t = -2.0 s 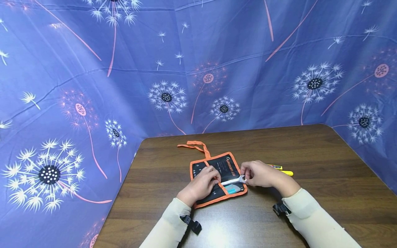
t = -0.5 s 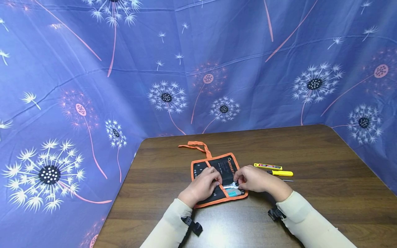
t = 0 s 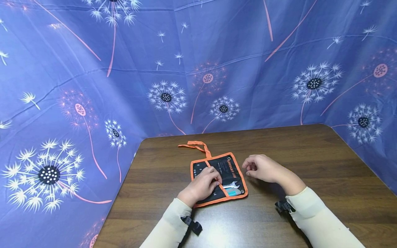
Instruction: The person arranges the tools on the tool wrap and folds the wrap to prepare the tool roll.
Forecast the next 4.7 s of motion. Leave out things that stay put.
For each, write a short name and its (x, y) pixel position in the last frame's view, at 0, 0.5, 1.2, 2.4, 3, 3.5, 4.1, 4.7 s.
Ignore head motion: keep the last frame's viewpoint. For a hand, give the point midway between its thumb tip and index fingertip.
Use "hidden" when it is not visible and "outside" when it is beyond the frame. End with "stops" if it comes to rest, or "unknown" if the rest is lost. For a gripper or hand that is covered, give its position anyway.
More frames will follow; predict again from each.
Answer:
yellow utility knife: (266, 166) (266, 166) (264, 165) (267, 163) (267, 163) (267, 162) (263, 160) (254, 159)
right hand: (250, 172) (262, 164) (272, 165) (278, 166) (280, 166) (280, 166) (275, 163) (266, 161)

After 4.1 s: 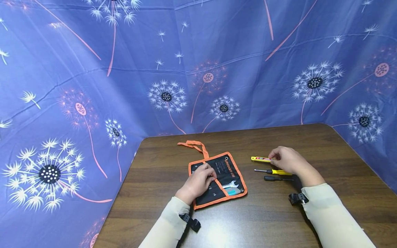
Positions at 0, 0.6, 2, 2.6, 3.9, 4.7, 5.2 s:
yellow utility knife: (264, 160) (255, 159) (236, 169) (233, 176) (229, 180) stops
right hand: (276, 162) (266, 161) (247, 170) (243, 175) (237, 181) (243, 181) (241, 181)

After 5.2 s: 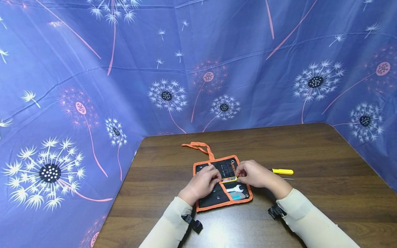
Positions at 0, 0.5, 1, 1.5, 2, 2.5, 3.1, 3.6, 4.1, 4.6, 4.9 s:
right hand: (241, 181) (237, 181) (231, 183) (228, 184) (228, 184) (228, 184) (236, 179) (249, 170) (264, 165) (271, 170) (273, 171)

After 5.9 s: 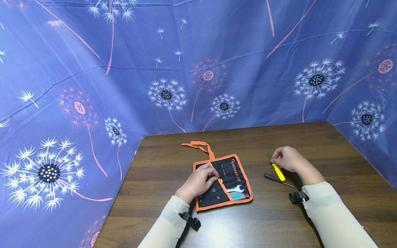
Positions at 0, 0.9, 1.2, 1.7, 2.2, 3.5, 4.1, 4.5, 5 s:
yellow-handled screwdriver: (277, 169) (273, 169) (270, 165) (269, 164) (268, 162) (253, 160) (241, 162) (234, 165) (228, 168)
right hand: (278, 163) (279, 167) (278, 167) (278, 167) (277, 166) (262, 162) (250, 165) (243, 166) (237, 170)

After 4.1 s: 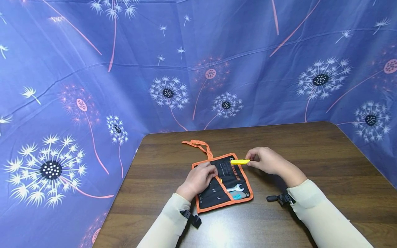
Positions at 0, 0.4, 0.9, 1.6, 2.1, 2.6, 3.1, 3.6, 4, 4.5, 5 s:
yellow-handled screwdriver: (244, 162) (238, 164) (231, 168) (229, 171) (227, 172) (226, 174) (225, 173) (226, 173) (227, 172) (226, 172) (222, 174)
right hand: (252, 164) (245, 166) (238, 169) (235, 173) (234, 175) (233, 176) (232, 175) (233, 174) (237, 174) (235, 174) (231, 175)

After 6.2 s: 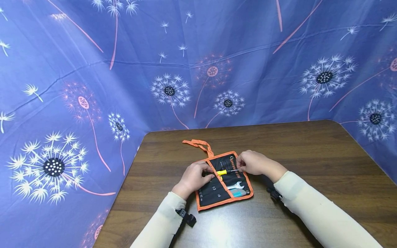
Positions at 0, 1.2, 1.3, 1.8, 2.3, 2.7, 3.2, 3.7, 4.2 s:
right hand: (245, 171) (235, 173) (234, 173) (231, 173) (231, 174) (232, 173) (243, 170) (256, 172) (274, 179)

